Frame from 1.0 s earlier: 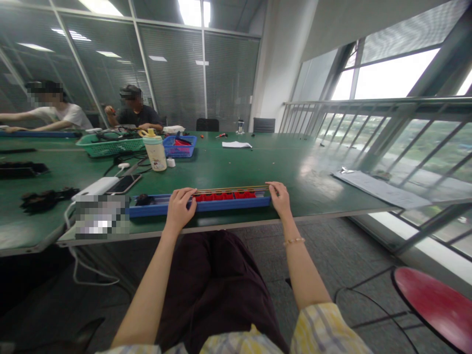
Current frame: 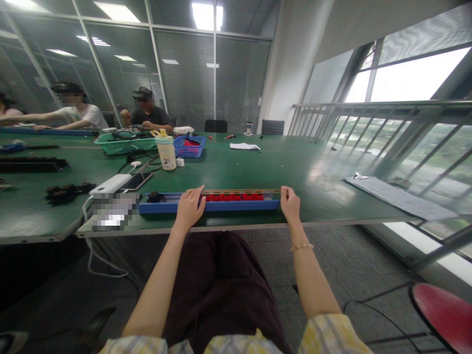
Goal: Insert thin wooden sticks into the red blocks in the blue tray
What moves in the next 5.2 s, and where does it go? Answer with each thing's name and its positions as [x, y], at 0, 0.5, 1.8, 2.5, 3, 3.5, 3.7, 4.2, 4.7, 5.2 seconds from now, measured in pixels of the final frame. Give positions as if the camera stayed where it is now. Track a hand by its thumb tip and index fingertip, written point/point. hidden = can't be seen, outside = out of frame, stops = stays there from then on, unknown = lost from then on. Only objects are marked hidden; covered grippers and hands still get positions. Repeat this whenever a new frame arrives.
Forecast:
thin wooden stick: [241, 191] [243, 190] [243, 190] [246, 190] [247, 190] [252, 190] [258, 190] [267, 180] [275, 186] [276, 189]
right hand: [283, 188]/[280, 188] [286, 188]/[282, 186] [284, 190]/[284, 186] [290, 190]/[290, 187] [289, 188]/[288, 188] [294, 189]/[294, 188] [298, 189]/[298, 190] [309, 191]/[306, 192] [305, 195]/[302, 192] [296, 197]/[295, 197]

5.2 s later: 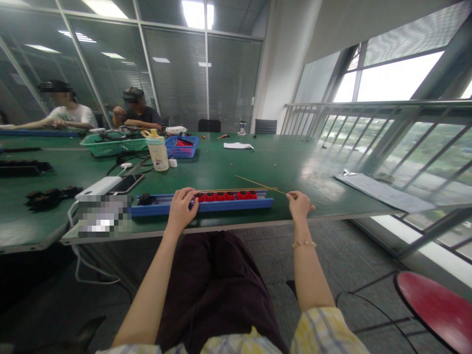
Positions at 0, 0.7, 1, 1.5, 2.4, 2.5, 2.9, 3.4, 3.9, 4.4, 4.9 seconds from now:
thin wooden stick: [236, 190] [236, 190] [235, 190] [237, 189] [236, 190] [236, 190] [238, 190] [242, 189] [244, 190] [248, 187] [264, 182]
right hand: [289, 195]/[288, 195] [292, 202]/[292, 202] [293, 196]/[293, 197] [279, 186]/[280, 182] [274, 187]/[274, 189] [275, 187]/[275, 189] [278, 186]/[279, 188] [285, 187]/[287, 188] [287, 187]/[287, 189] [290, 186]/[290, 190] [304, 190]/[304, 193]

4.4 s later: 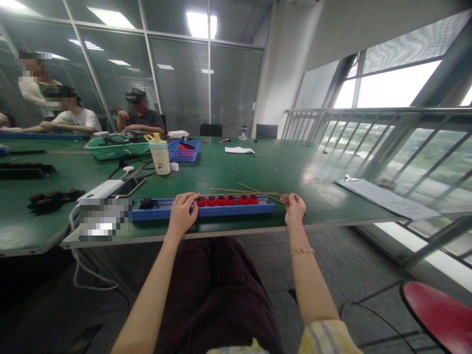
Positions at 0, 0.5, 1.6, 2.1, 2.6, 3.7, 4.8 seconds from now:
thin wooden stick: [249, 192] [266, 187] [263, 194] [271, 198] stops
right hand: [292, 191]/[292, 195] [306, 195]/[306, 199] [286, 209]/[284, 208] [295, 208]/[294, 210] [292, 206]/[295, 208] [272, 191]/[271, 193] [279, 193]/[278, 192]

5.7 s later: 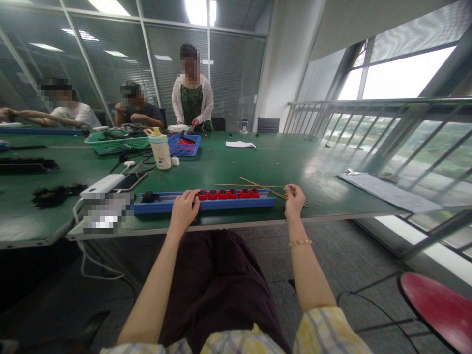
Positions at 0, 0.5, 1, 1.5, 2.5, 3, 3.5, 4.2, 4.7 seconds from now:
thin wooden stick: [250, 186] [263, 177] [264, 186] [263, 189] stops
right hand: [287, 187]/[286, 186] [297, 190]/[296, 190] [292, 191]/[291, 192] [283, 197]/[287, 201] [291, 199]/[294, 206] [289, 205]/[292, 210] unknown

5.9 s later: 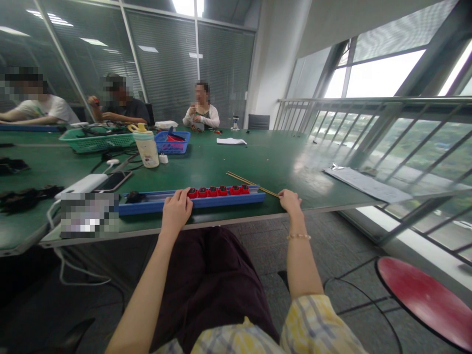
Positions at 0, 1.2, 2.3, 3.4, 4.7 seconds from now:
thin wooden stick: [261, 188] [261, 188] [261, 176] [226, 181] [228, 180]
thin wooden stick: [261, 188] [261, 188] [261, 177] [226, 181] [228, 180]
thin wooden stick: [258, 188] [259, 188] [259, 177] [225, 181] [227, 180]
right hand: [281, 197]/[279, 196] [284, 198]/[283, 195] [283, 186]/[280, 188] [260, 184]/[257, 186] [262, 184]/[258, 185]

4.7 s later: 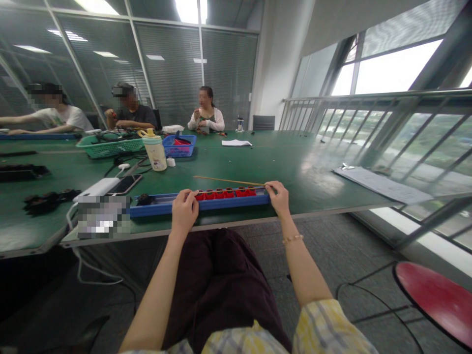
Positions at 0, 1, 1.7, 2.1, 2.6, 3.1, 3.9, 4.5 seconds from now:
thin wooden stick: [232, 182] [233, 186] [234, 186] [233, 187] [234, 184] [232, 172] hidden hidden
left hand: [195, 200]/[199, 192] [195, 199]/[195, 187] [199, 197]/[201, 188] [197, 198]/[201, 192] [197, 199]/[200, 190] [197, 198]/[191, 183] [184, 195]/[185, 190] [174, 189]/[178, 188]
right hand: [268, 185]/[264, 187] [267, 185]/[265, 186] [267, 185]/[264, 186] [266, 185]/[262, 186] [268, 184]/[265, 185] [271, 181]/[268, 183] [265, 184]/[264, 192] [271, 181]/[272, 179]

